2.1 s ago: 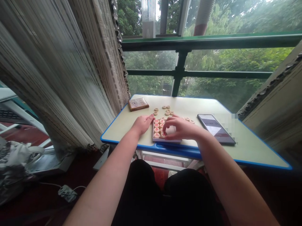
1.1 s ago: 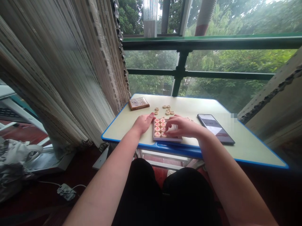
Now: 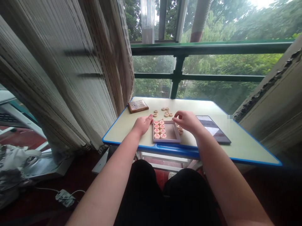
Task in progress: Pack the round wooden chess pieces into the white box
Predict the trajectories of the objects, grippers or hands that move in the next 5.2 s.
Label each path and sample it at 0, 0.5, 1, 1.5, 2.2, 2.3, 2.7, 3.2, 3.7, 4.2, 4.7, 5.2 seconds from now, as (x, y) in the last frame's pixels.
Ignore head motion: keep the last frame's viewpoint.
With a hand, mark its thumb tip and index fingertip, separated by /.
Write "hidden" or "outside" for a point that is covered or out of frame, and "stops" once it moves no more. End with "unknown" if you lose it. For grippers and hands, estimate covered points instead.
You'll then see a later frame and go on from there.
left hand: (152, 115)/(154, 120) (154, 116)/(154, 122) (154, 117)/(154, 121) (154, 112)/(154, 119) (156, 100)/(159, 105) (159, 102)/(161, 106) (157, 101)/(159, 106) (160, 104)/(160, 109) (157, 111)/(162, 111) (155, 115)/(162, 112) (157, 112)/(162, 112) (158, 112)/(163, 112)
right hand: (174, 118)/(175, 119) (175, 123)/(174, 123) (176, 122)/(174, 123) (176, 122)/(173, 122) (193, 110)/(189, 108) (188, 113)/(188, 109) (179, 124)/(176, 119) (173, 115)/(170, 114) (184, 117)/(181, 115) (177, 116)/(171, 116) (175, 117)/(167, 114) (171, 116)/(169, 116)

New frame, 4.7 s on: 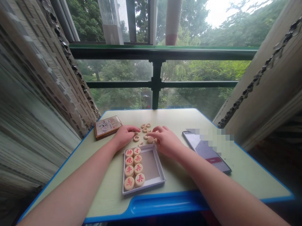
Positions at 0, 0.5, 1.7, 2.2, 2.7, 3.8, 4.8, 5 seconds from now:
round wooden chess piece with dark character: hidden hidden hidden hidden (152, 144) (148, 155) stops
left hand: (133, 134)/(141, 132) (134, 134)/(141, 131) (133, 132)/(140, 131) (130, 135)/(139, 128) (133, 132)/(138, 128) (133, 144)/(135, 146) stops
right hand: (157, 139)/(147, 135) (152, 138)/(149, 138) (158, 138)/(148, 140) (158, 137)/(147, 137) (154, 141)/(149, 142) (152, 153)/(149, 152) stops

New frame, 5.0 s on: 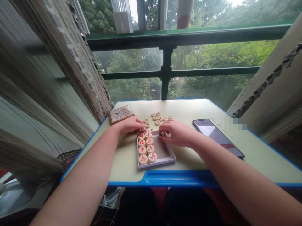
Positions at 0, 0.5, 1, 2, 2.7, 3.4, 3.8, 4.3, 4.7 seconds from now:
round wooden chess piece with dark character: (146, 121) (144, 121) (141, 120) (144, 116) (159, 122) (159, 130) stops
left hand: (145, 130)/(147, 132) (146, 123)/(148, 124) (146, 120)/(147, 120) (153, 121)/(152, 112) (158, 125)/(156, 121) (148, 114)/(146, 117) (146, 111)/(144, 115) (149, 116)/(147, 120) (153, 120)/(151, 124)
right hand: (163, 136)/(162, 136) (162, 131)/(160, 127) (165, 128)/(166, 134) (160, 124)/(159, 120) (158, 125)/(157, 122) (160, 132)/(159, 130) (159, 132)/(159, 127) (178, 121)/(174, 120) (176, 125)/(179, 128)

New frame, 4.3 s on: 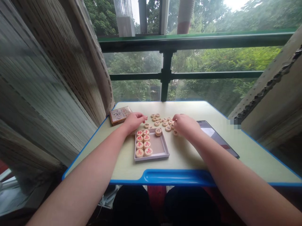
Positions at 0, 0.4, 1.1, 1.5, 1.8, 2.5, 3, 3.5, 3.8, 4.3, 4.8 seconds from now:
round wooden chess piece with dark character: (146, 126) hidden hidden hidden hidden hidden hidden (146, 122) (146, 121) (146, 113) (156, 123)
left hand: (149, 117)/(147, 121) (153, 121)/(150, 125) (152, 120)/(151, 124) (150, 118)/(149, 124) (153, 123)/(151, 127) (148, 124)/(150, 122) (148, 122)/(147, 120) (148, 124)/(147, 119) (150, 122)/(148, 118) (148, 114)/(147, 112) (156, 125)/(156, 121)
right hand: (177, 122)/(173, 121) (175, 126)/(177, 130) (172, 128)/(170, 126) (174, 124)/(169, 121) (180, 123)/(173, 120) (171, 120)/(165, 121) (168, 155)/(156, 122) (164, 159)/(153, 124) (164, 158)/(154, 123) (157, 137)/(154, 118) (158, 127)/(155, 125)

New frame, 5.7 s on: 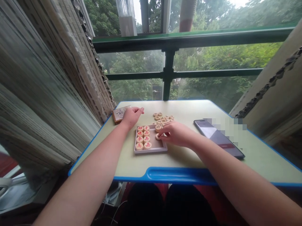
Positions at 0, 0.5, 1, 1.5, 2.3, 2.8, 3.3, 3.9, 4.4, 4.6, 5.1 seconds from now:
round wooden chess piece with dark character: hidden hidden hidden hidden hidden hidden hidden hidden (172, 122) (172, 121) (163, 128)
left hand: (144, 109)/(144, 114) (147, 111)/(146, 119) (145, 108)/(146, 118) (147, 110)/(147, 120) (148, 112)/(147, 120) (147, 113)/(146, 120) (147, 114)/(146, 120) (150, 116)/(148, 121) (155, 120)/(153, 124) stops
right hand: (161, 138)/(160, 140) (161, 138)/(159, 137) (159, 136)/(159, 135) (162, 135)/(158, 134) (159, 135)/(159, 135) (161, 132)/(159, 133) (162, 128)/(161, 129) (173, 122)/(171, 124) (174, 122)/(172, 123) (174, 121)/(171, 122) (163, 129)/(161, 128)

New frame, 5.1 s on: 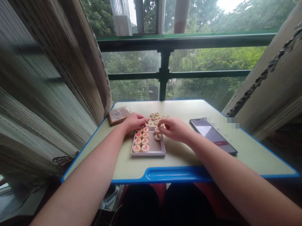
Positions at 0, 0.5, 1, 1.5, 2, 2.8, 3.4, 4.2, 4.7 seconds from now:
round wooden chess piece with dark character: (160, 127) (158, 136) (158, 137) (158, 137) (158, 137) (158, 137) hidden hidden hidden
round wooden chess piece with dark character: hidden hidden hidden (166, 125) (166, 124) (165, 125) (158, 136) stops
right hand: (159, 128)/(157, 128) (158, 138)/(156, 137) (160, 124)/(161, 126) (161, 127)/(163, 123) (161, 127)/(163, 125) (162, 128)/(159, 124) (160, 139)/(156, 135) stops

